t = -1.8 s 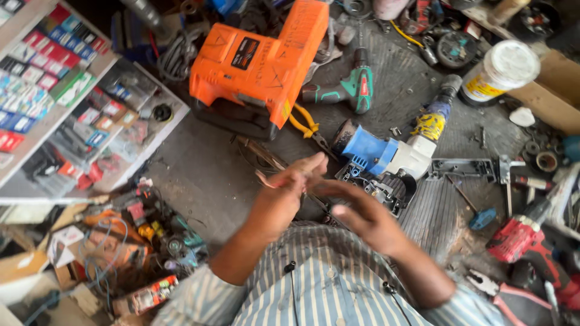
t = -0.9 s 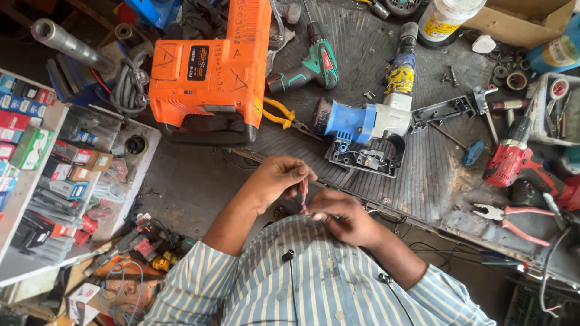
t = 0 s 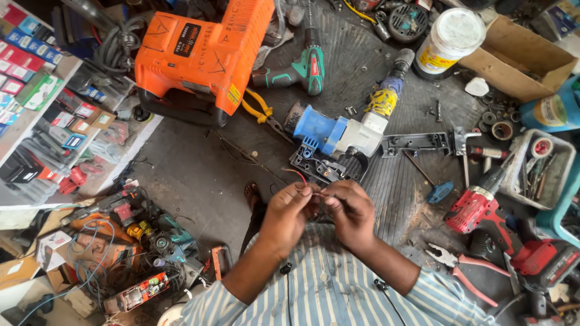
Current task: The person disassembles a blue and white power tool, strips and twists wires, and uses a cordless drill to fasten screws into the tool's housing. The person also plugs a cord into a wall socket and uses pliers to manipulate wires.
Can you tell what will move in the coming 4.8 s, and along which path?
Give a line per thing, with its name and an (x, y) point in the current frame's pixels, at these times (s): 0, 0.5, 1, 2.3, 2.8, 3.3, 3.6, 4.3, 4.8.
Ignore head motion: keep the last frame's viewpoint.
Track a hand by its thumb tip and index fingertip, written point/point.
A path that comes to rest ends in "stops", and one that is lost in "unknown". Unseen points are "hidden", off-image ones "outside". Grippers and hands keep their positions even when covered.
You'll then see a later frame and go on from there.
yellow-handled needle-nose pliers: (266, 116) (266, 116) (266, 116) (266, 116) (266, 116) (268, 120) (257, 131) (267, 176) (269, 172)
black cord with red and black wire ends: (306, 184) (310, 240) (319, 249) (322, 249) (310, 222) (325, 188) (345, 164) (320, 154) (318, 156)
left hand: (305, 189)/(312, 193) (310, 238)/(314, 242) (320, 252)/(321, 255) (333, 251)/(327, 263) (302, 229)/(312, 235) (268, 112)/(271, 94) (253, 122)/(257, 116) (256, 185)/(257, 151) (254, 174)/(253, 158)
right hand: (322, 199)/(321, 194) (317, 217)/(314, 221) (328, 218)/(323, 221) (345, 237)/(344, 229) (343, 211)/(330, 209) (320, 200)/(313, 204) (344, 153)/(330, 152) (337, 123)/(314, 118) (337, 117)/(311, 116)

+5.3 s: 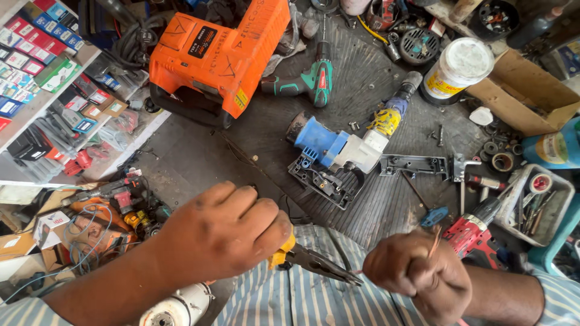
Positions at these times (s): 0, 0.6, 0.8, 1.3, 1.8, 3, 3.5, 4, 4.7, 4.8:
yellow-handled needle-nose pliers: (288, 251) (238, 186) (255, 172) (271, 156) (285, 161) (271, 173) (260, 162) (272, 195) (281, 195) (279, 196)
black cord with red and black wire ends: (430, 254) (353, 221) (315, 207) (310, 184) (298, 178) (300, 189) (296, 189) (312, 174) (293, 193) (292, 193)
left hand: (263, 231)/(267, 222) (225, 185)/(229, 162) (257, 178)/(250, 155) (281, 166)/(276, 156) (291, 179)/(286, 144) (289, 189)/(284, 180) (293, 169)/(284, 164) (283, 199)/(275, 187) (290, 204)/(286, 190) (289, 203)/(284, 191)
right hand: (423, 274)/(413, 288) (537, 185)/(465, 131) (388, 176)/(337, 164) (311, 170)/(310, 167) (311, 194)/(302, 199) (305, 207)/(306, 212) (308, 215)/(303, 209) (314, 191)/(303, 188) (299, 206)/(300, 204) (298, 206)/(299, 204)

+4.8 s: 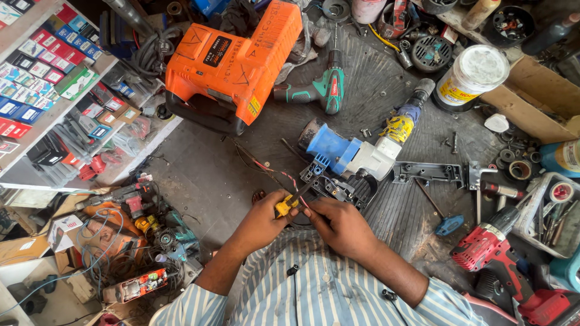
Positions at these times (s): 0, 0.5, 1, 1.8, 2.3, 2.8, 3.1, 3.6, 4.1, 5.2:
yellow-handled needle-nose pliers: (288, 204) (258, 164) (298, 190) (266, 178) (259, 181) (273, 186) (281, 200) (283, 207) (281, 137) (281, 139)
black cord with red and black wire ends: (302, 201) (317, 194) (319, 195) (306, 188) (276, 188) (285, 188) (296, 192) (302, 211) (323, 200) (326, 223)
left hand: (299, 211)/(293, 199) (273, 170)/(276, 171) (314, 202)/(314, 199) (272, 190)/(278, 170) (250, 187)/(263, 158) (265, 194)/(274, 168) (285, 209)/(291, 195) (293, 213)/(294, 204) (285, 159)/(275, 140) (320, 222)/(327, 212)
right hand: (308, 214)/(308, 212) (318, 208)/(306, 208) (323, 207)/(319, 210) (304, 200)/(302, 197) (278, 203)/(277, 197) (289, 200)/(287, 195) (284, 224)/(296, 204) (286, 215)/(307, 218) (321, 206)/(302, 216) (330, 229)/(329, 224)

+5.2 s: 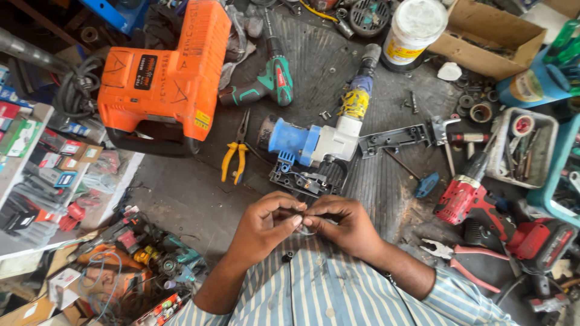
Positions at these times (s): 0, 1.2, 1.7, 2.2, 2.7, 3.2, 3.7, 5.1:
black cord with red and black wire ends: (303, 220) (295, 216) (303, 194) (304, 189) (301, 197) (303, 186) (301, 181) (305, 186)
small metal screw: hidden hidden hidden (322, 114) (322, 114) (322, 114) hidden (308, 183)
left hand: (296, 221)/(301, 209) (292, 204)/(296, 201) (298, 185)/(299, 184) (303, 196)/(307, 185) (300, 187)/(304, 187) (304, 198)/(302, 188) (295, 187)/(275, 194) (299, 190)/(301, 183)
right hand: (308, 224)/(306, 220) (302, 212)/(299, 209) (313, 195)/(313, 195) (314, 197)/(311, 193) (314, 204)/(316, 195) (327, 175)/(326, 165) (321, 121)/(321, 109) (314, 188)/(309, 185)

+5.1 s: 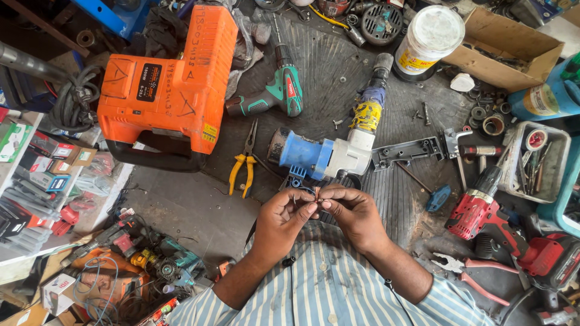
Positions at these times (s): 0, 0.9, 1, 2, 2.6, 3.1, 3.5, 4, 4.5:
black cord with red and black wire ends: (317, 202) (321, 205) (321, 206) (323, 217) (330, 219) (330, 221) (329, 220) (330, 221) (334, 222)
small metal screw: (321, 199) (324, 202) (324, 202) (329, 218) (334, 216) hidden hidden hidden hidden
left hand: (312, 207)/(313, 200) (319, 212)/(316, 202) (319, 213)/(315, 203) (320, 221)/(322, 206) (327, 224)/(331, 214) (327, 227)/(326, 216) (324, 217)/(333, 215) (325, 224)/(331, 220) (328, 228)/(331, 220)
right hand: (326, 203)/(321, 200) (327, 212)/(325, 204) (327, 214)/(325, 205) (334, 218)/(333, 212) (343, 216)/(338, 214) (343, 218)/(337, 214) (347, 218)/(337, 215) (340, 219)/(336, 223) (344, 218)/(339, 222)

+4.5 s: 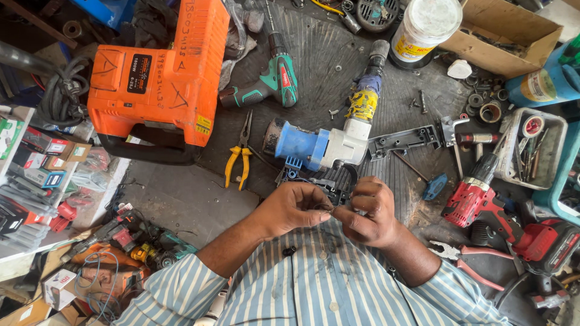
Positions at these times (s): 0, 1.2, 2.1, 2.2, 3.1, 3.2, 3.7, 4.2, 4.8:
left hand: (324, 219)/(327, 210) (316, 220)/(325, 209) (324, 224)/(319, 216) (321, 221)/(322, 213) (326, 221)/(326, 210) (327, 223)/(325, 214) (325, 231)/(324, 223) (320, 223)/(321, 213) (323, 233)/(326, 224)
right hand: (340, 207)/(334, 212) (327, 211)/(325, 207) (339, 214)/(335, 208) (331, 212)/(331, 204) (343, 214)/(334, 213) (341, 214)/(334, 212) (335, 221)/(333, 222) (337, 220)/(339, 211) (339, 233)/(336, 226)

